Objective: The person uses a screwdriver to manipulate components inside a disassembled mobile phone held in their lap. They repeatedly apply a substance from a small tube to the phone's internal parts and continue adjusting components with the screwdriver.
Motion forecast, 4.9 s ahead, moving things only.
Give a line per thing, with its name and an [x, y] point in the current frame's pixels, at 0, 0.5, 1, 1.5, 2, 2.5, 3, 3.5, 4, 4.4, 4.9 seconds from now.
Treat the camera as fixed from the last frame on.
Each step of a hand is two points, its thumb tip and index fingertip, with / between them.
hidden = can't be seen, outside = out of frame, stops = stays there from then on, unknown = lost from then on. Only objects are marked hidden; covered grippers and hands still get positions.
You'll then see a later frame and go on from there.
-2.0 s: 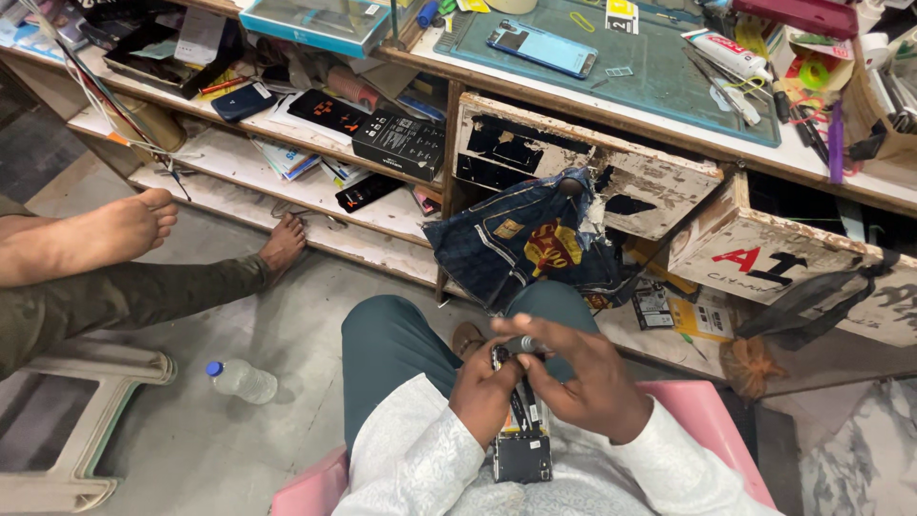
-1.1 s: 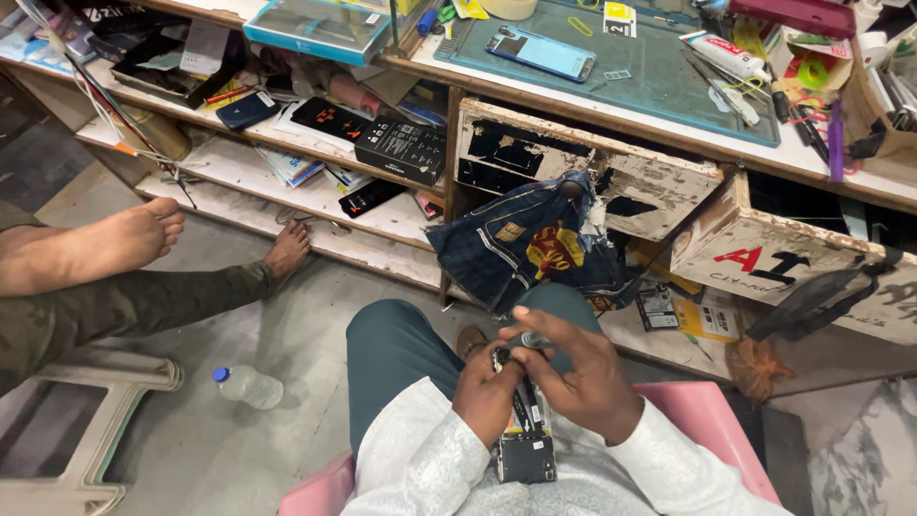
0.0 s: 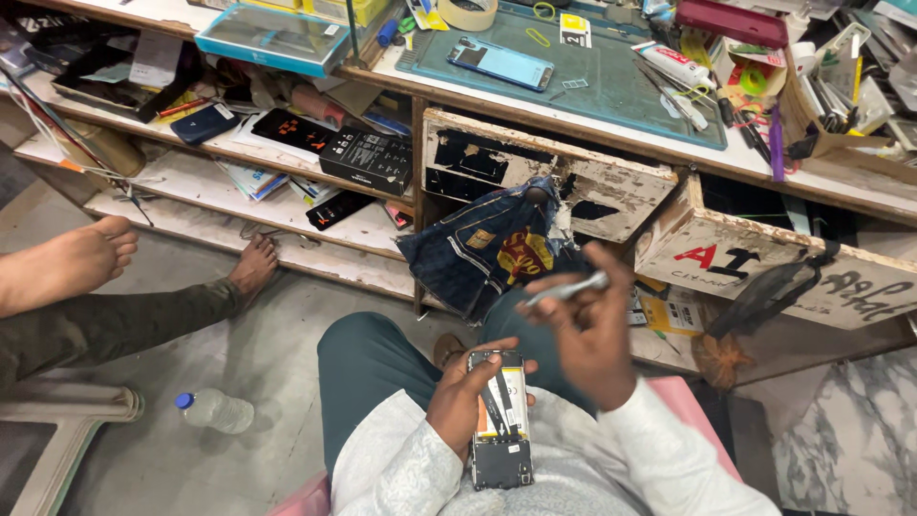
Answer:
small grey screwdriver: [566, 291] [698, 76] [673, 72] [673, 73] [682, 72] [591, 249] [554, 308] [552, 311] [554, 313] [553, 314] [547, 321]
right hand: [548, 301]/[589, 247] [669, 74]/[733, 23] [653, 75]/[700, 31] [652, 76]/[696, 29] [660, 71]/[713, 29] [580, 254]/[623, 199] [538, 321]/[579, 259] [534, 323]/[574, 262] [532, 326]/[572, 265] [531, 328]/[571, 267] [526, 335]/[564, 282]

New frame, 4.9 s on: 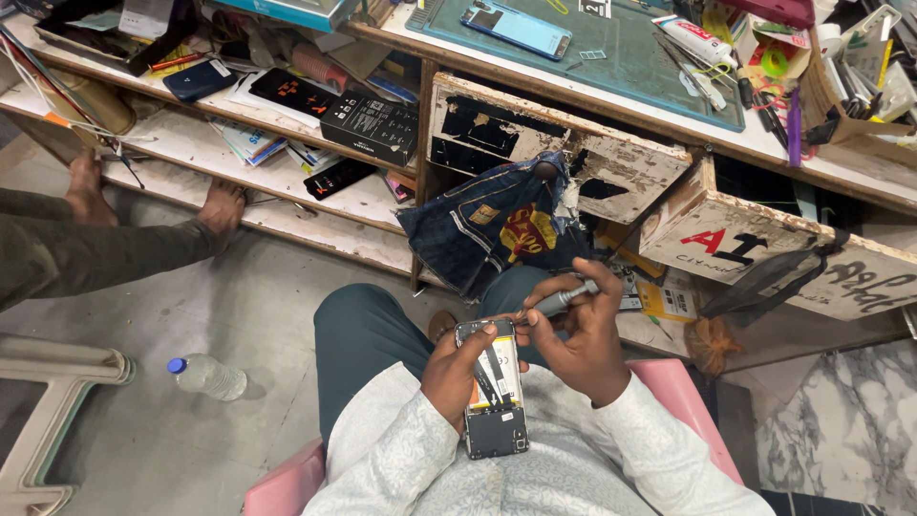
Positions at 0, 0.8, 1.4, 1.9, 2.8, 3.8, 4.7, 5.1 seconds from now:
small grey screwdriver: [556, 301] [536, 309] [532, 314] [533, 316] [536, 314] [535, 310] [533, 309] [529, 316]
right hand: [532, 315]/[577, 262] [526, 329]/[530, 278] [519, 333]/[532, 286] [518, 325]/[531, 285] [520, 324]/[532, 279] [518, 331]/[526, 279] [521, 329]/[525, 278] [520, 329]/[522, 286]

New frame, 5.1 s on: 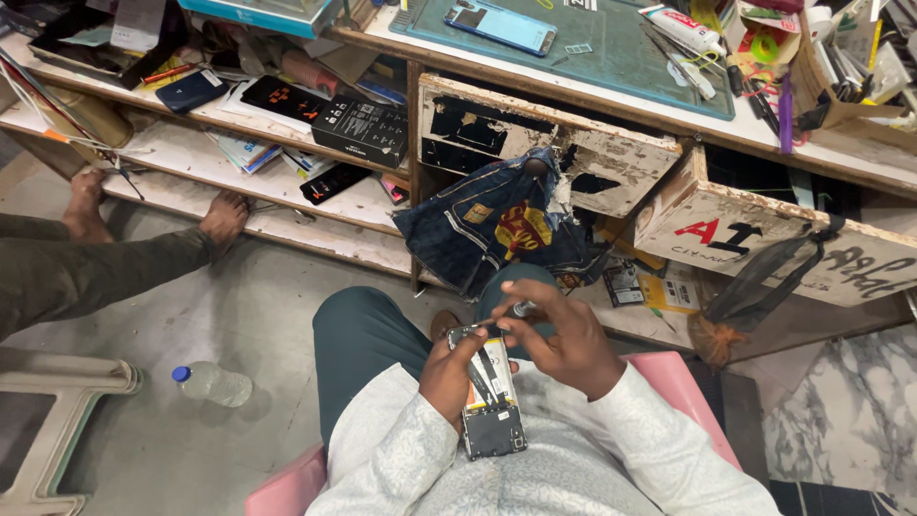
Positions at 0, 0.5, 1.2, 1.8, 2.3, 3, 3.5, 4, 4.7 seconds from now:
small grey screwdriver: [519, 311] [572, 255] [684, 48] [677, 96] [519, 290] [503, 301] stops
left hand: [480, 330]/[499, 325] [485, 327]/[508, 317] [487, 329]/[509, 318] [483, 321]/[510, 313] [417, 308]/[495, 305] [413, 312]/[500, 315] stops
right hand: [511, 325]/[509, 282] [550, 275]/[572, 215] [663, 47]/[708, 13] [660, 93]/[724, 52] [513, 299]/[535, 237] [497, 315]/[517, 260] stops

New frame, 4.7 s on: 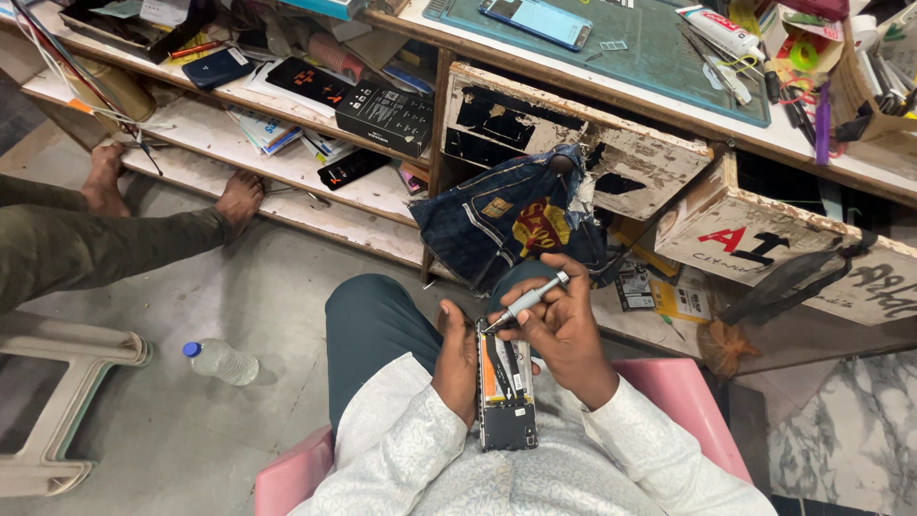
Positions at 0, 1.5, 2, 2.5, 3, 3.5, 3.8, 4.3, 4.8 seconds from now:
small grey screwdriver: [526, 301] [508, 327] [517, 320] [520, 321] [513, 324] [517, 325] [530, 317] [743, 51] [727, 58]
left hand: [438, 304]/[521, 315] [440, 305]/[514, 309] [438, 304]/[521, 316] [441, 305]/[513, 312] [441, 305]/[508, 309] [446, 305]/[515, 318] [448, 304]/[522, 321] [465, 300]/[533, 312] [465, 300]/[533, 313]
right hand: [520, 313]/[546, 258] [506, 344]/[511, 299] [519, 336]/[522, 286] [513, 340]/[519, 291] [506, 342]/[510, 294] [508, 339]/[523, 299] [515, 334]/[534, 283] [717, 51]/[778, 1] [705, 52]/[752, 26]

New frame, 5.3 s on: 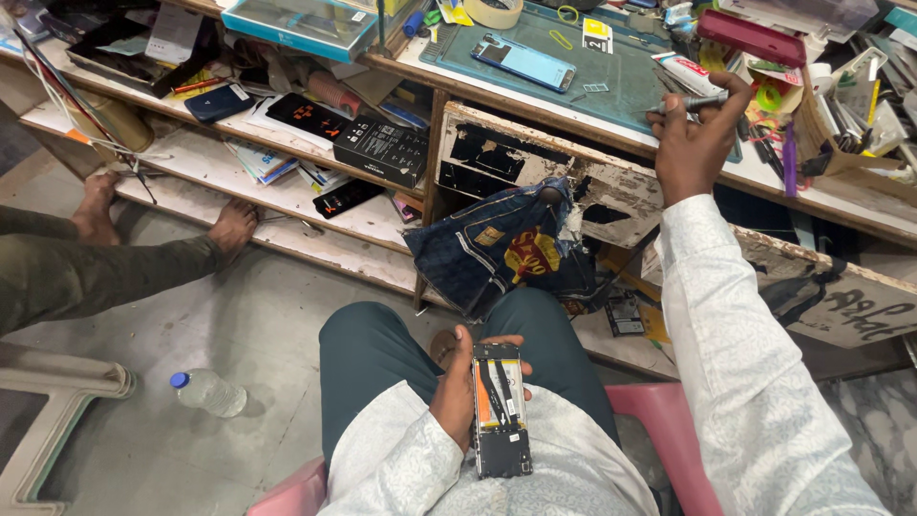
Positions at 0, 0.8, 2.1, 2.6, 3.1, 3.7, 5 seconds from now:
disassembled mobile phone: [500, 410] [493, 406] [485, 397] [485, 400] [485, 401] [484, 402] [490, 411]
small grey screwdriver: [691, 105] [562, 296] [543, 313] [544, 314] [532, 329] [520, 332] [530, 340]
left hand: [454, 328]/[520, 341] [453, 329]/[509, 331] [437, 327]/[498, 322] [436, 326]/[501, 326] [432, 327]/[498, 323] [429, 327]/[500, 326] [434, 329]/[510, 334]
right hand: [672, 97]/[713, 76] [560, 296]/[581, 251] [527, 325]/[561, 267] [526, 327]/[560, 270] [516, 344]/[543, 292] [513, 347]/[524, 302] [510, 355]/[522, 310]

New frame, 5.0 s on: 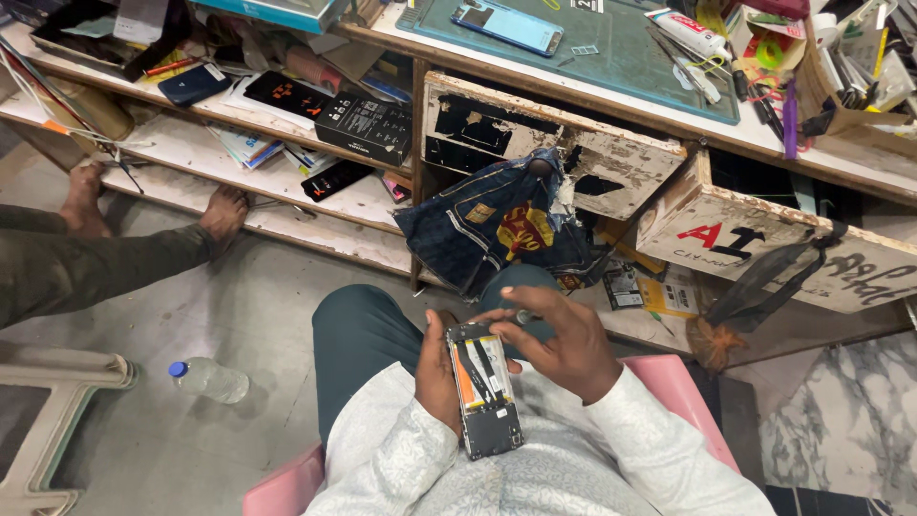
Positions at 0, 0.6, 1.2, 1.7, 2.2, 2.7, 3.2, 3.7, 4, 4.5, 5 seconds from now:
disassembled mobile phone: [484, 390] [483, 392] [483, 392] [481, 390] [482, 390] [483, 391] [484, 383] [488, 380] [487, 291] [477, 295] [472, 300]
small grey screwdriver: [520, 317] [524, 315] [523, 316] [520, 316] [522, 311] [517, 319] [561, 298] [529, 313] [551, 301] [540, 307] [535, 310]
left hand: [422, 311]/[502, 311] [423, 310]/[504, 311] [423, 313]/[504, 315] [421, 313]/[500, 314] [420, 315]/[500, 316] [421, 315]/[499, 316] [454, 309]/[498, 310] [436, 289]/[520, 320] [412, 285]/[456, 274] [460, 309]/[450, 274] [455, 315]/[449, 270]
right hand: [501, 333]/[510, 287] [507, 329]/[512, 283] [509, 331]/[511, 283] [511, 329]/[513, 279] [511, 328]/[514, 274] [502, 329]/[501, 287] [542, 311]/[549, 259] [499, 333]/[493, 318] [527, 294]/[514, 280] [514, 298]/[491, 290] [511, 304]/[486, 295]

